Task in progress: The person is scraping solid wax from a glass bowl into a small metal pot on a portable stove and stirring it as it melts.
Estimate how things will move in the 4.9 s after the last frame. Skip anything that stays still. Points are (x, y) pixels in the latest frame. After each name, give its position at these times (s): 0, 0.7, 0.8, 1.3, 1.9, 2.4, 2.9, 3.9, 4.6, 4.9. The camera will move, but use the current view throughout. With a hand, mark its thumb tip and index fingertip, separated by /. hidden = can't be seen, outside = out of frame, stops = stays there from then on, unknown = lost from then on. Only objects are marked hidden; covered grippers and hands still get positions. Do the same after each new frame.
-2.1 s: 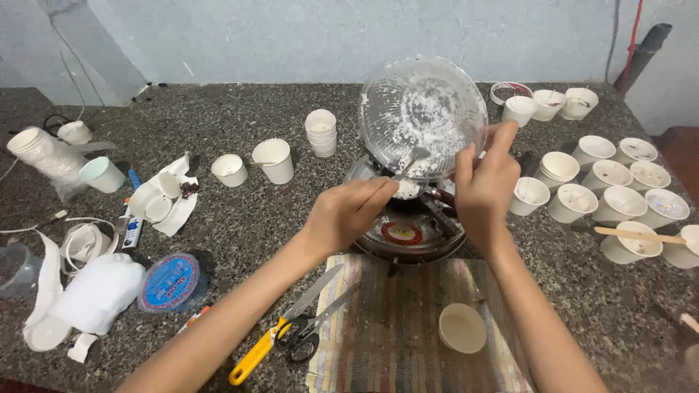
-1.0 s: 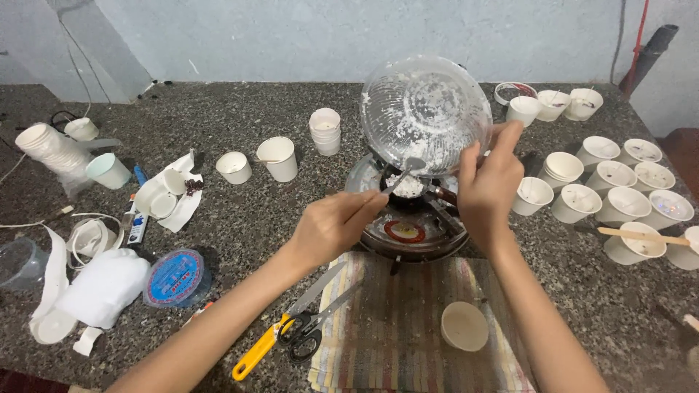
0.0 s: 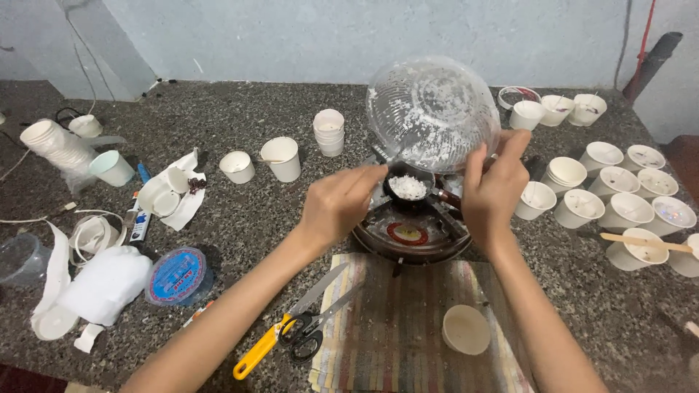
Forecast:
clear ribbed glass bowl: (433, 114) (431, 115) (429, 115) (434, 113) (436, 112) (452, 105) (454, 103) (458, 103) (450, 110) (445, 111)
metal spoon: (398, 156) (412, 182) (406, 178) (404, 171) (390, 155) (402, 176) (411, 176) (400, 166) (407, 187) (387, 139)
left hand: (371, 178)/(387, 172) (393, 202)/(404, 195) (387, 206)/(397, 201) (371, 193)/(392, 188) (370, 176)/(384, 167) (367, 199)/(381, 192) (392, 200)/(399, 201) (374, 192)/(387, 186) (378, 203)/(386, 203) (364, 163)/(378, 156)
right hand: (487, 148)/(493, 139) (486, 149)/(492, 138) (485, 149)/(491, 141) (489, 147)/(494, 139) (488, 147)/(493, 138) (501, 144)/(512, 136) (500, 147)/(513, 139) (495, 143)/(510, 137) (497, 139)/(510, 131) (496, 146)/(508, 135)

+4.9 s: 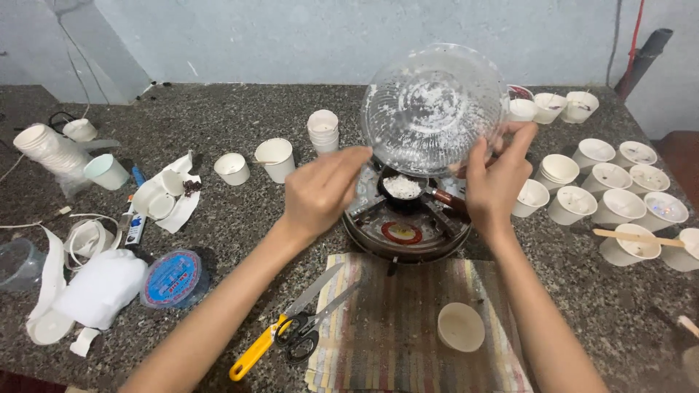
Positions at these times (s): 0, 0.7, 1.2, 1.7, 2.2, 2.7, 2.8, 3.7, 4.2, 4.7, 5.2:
clear ribbed glass bowl: (435, 109) (426, 102) (250, 221) (259, 230) stops
metal spoon: (379, 138) (341, 109) (185, 159) (265, 156) (393, 176) (397, 170) (405, 174) (393, 168) (394, 178) (390, 171) (393, 177)
left hand: (356, 162)/(370, 155) (302, 140)/(302, 130) (121, 199)/(134, 188) (208, 183)/(217, 174) (381, 167)/(388, 170) (396, 160)/(396, 167) (402, 166)/(399, 174) (395, 161)/(388, 167) (396, 168)/(390, 175) (390, 160)/(389, 168) (396, 164)/(392, 174)
right hand: (488, 143)/(499, 132) (474, 138)/(495, 122) (298, 216)/(307, 194) (311, 224)/(330, 205) (483, 209)/(484, 192) (456, 211)/(462, 200) (456, 212)/(459, 203) (449, 206)/(458, 206) stops

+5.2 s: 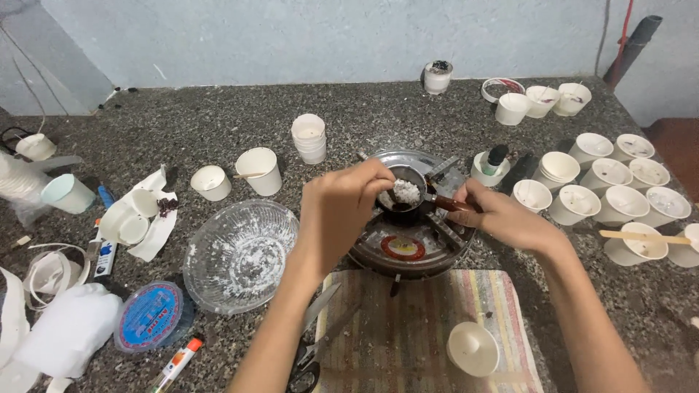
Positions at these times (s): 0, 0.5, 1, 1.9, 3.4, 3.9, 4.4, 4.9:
metal spoon: (391, 193) (383, 180) (386, 194) (392, 181) (394, 175) (395, 180) (401, 188) (386, 186)
left hand: (393, 179)/(390, 189) (384, 168)/(382, 178) (375, 177)/(377, 182) (377, 166)/(380, 172) (387, 167)/(384, 175) (389, 171)/(386, 175) (402, 181)/(393, 185) (381, 168)/(375, 173)
right hand: (447, 215)/(457, 213) (450, 215)/(457, 212) (442, 199)/(449, 215) (451, 192)/(453, 207) stops

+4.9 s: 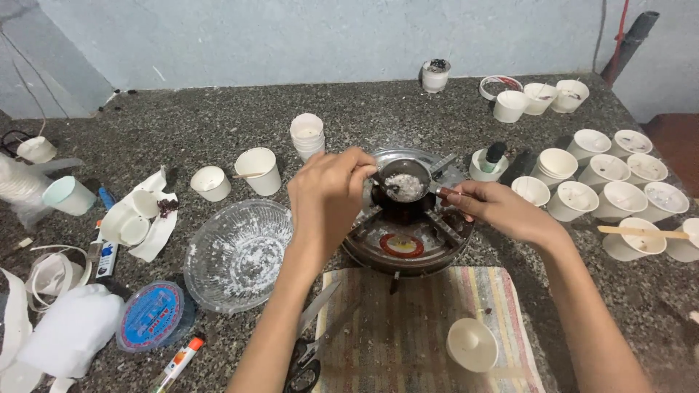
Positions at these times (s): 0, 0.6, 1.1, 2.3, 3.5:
metal spoon: (383, 184) (399, 186) (391, 176) (386, 179) (390, 187)
left hand: (378, 166)/(373, 171) (400, 177)/(394, 183) (387, 171)/(384, 176) (377, 163)/(377, 167) (385, 172)/(382, 177)

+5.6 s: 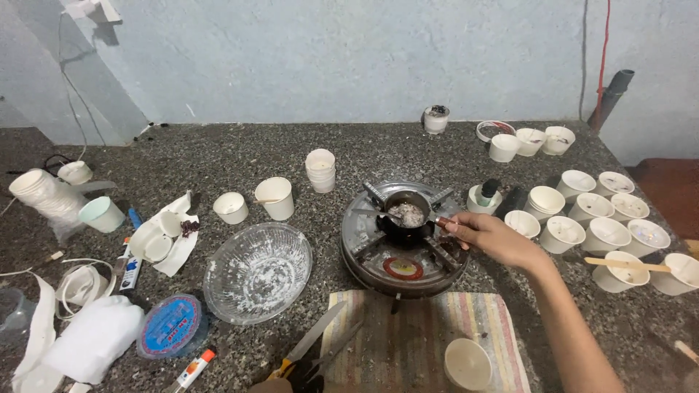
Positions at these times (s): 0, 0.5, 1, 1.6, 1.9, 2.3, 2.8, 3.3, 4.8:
right hand: (446, 216)/(450, 237) (448, 224)/(443, 233) (449, 219)/(454, 241) (450, 221)/(455, 243) (447, 219)/(451, 241) (450, 220)/(452, 242) (449, 219)/(453, 241) (453, 243)/(462, 233) (455, 241)/(460, 236)

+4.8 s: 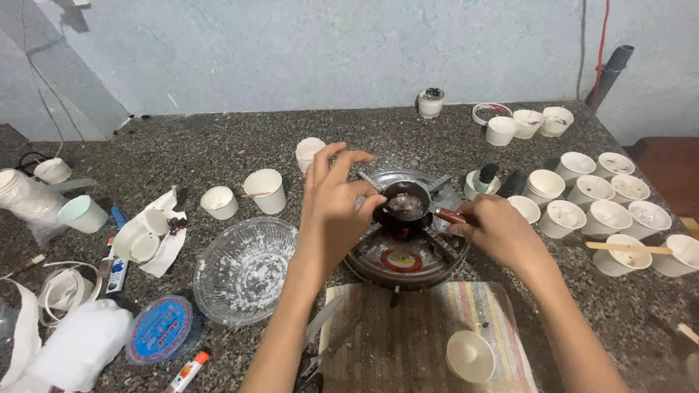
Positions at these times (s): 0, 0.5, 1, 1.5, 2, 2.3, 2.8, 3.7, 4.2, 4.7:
metal spoon: (389, 206) (377, 199) (395, 200) (394, 207) (393, 206) (378, 200) (379, 200) (390, 199) (391, 206) (390, 207)
right hand: (452, 229)/(457, 224) (444, 219)/(452, 222) (442, 214)/(451, 221) (443, 219)/(455, 227) (439, 214)/(453, 228) (442, 212)/(456, 227) stops

